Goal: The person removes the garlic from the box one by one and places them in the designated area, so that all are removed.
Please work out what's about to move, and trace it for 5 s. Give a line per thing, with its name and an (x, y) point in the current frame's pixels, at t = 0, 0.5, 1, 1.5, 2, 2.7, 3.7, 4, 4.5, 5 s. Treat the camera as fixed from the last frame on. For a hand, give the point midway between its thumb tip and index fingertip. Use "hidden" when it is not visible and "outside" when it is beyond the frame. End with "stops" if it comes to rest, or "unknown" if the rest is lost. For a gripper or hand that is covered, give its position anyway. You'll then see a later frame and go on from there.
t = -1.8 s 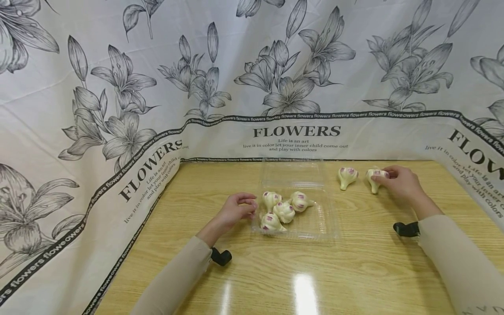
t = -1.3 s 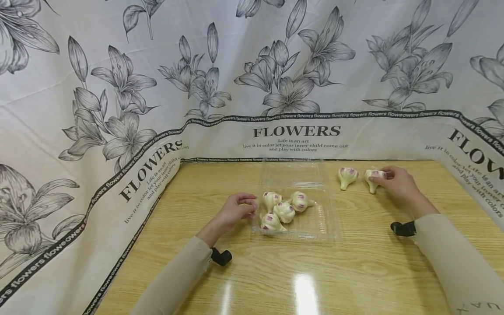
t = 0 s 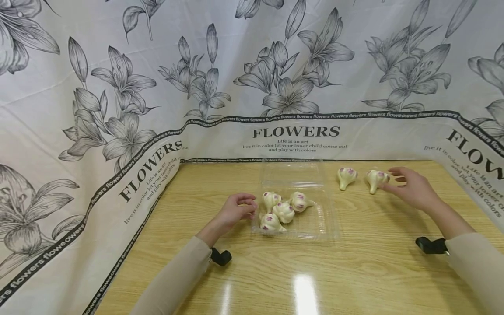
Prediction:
white garlic bulb with purple marks: (299, 201) (299, 201) (299, 201) (299, 201) (299, 201) (302, 207) (304, 214) (304, 213) (306, 211) (314, 204)
right hand: (390, 177) (369, 181) (346, 190) (325, 198) (311, 200) (309, 206) (312, 212) (311, 214) (312, 210) (319, 203)

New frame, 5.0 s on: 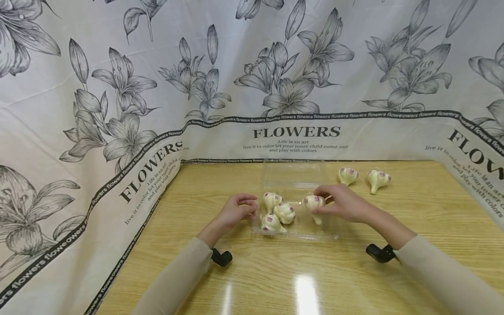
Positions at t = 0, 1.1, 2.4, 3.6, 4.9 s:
white garlic bulb with purple marks: (314, 205) (348, 196) (399, 186) (408, 180) (405, 180)
right hand: (319, 204) (353, 195) (403, 185) (414, 178) (420, 177)

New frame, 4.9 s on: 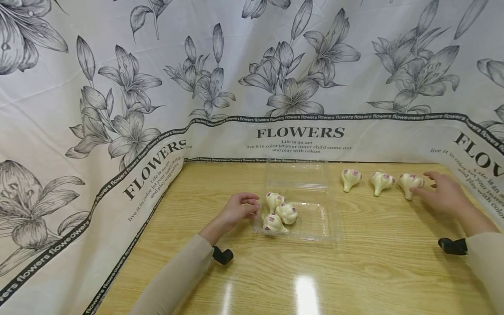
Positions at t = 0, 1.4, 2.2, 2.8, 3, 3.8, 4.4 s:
right hand: (425, 179) (375, 188) (341, 199) (319, 209) (312, 210) (298, 212) (297, 215)

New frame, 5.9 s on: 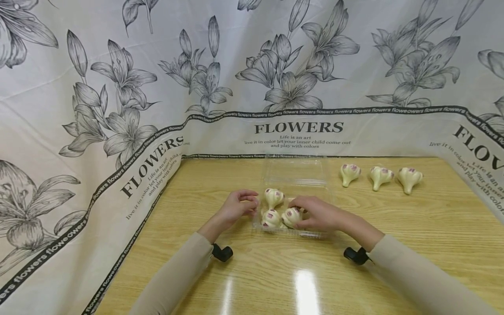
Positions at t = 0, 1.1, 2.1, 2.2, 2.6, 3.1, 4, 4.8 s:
white garlic bulb with purple marks: (292, 217) (311, 202) (340, 194) (342, 193) (349, 190) (351, 192) stops
right hand: (298, 217) (317, 202) (345, 193) (348, 192) (354, 188) (357, 192) (361, 189) (332, 197)

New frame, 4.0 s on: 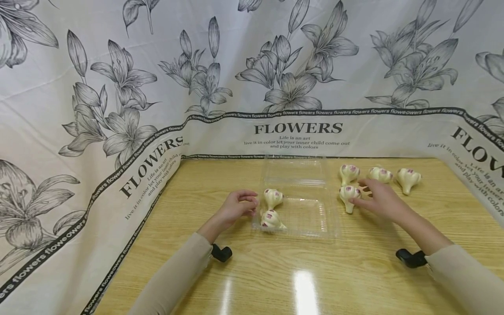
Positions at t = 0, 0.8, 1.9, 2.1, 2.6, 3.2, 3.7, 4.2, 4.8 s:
white garlic bulb with purple marks: (271, 220) (271, 220) (271, 220) (271, 220) (270, 220) (278, 217) (287, 210) (303, 199) (332, 194)
right hand: (360, 189) (331, 197) (284, 214) (280, 215) (278, 219) (283, 217) (292, 207) (310, 197) (337, 192)

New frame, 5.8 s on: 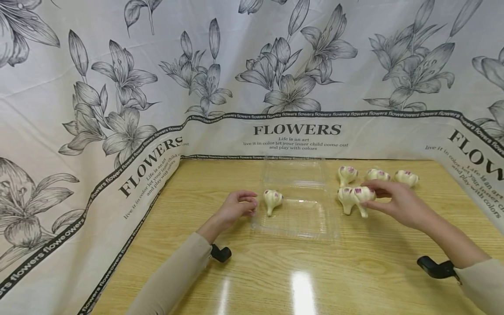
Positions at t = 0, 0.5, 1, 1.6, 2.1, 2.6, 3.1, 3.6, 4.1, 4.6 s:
white garlic bulb with purple marks: (363, 197) (380, 192) (380, 199) stops
right hand: (368, 194) (385, 189) (384, 194) (387, 195) (384, 187) (356, 193) (331, 202) (309, 206) (290, 203) (281, 201)

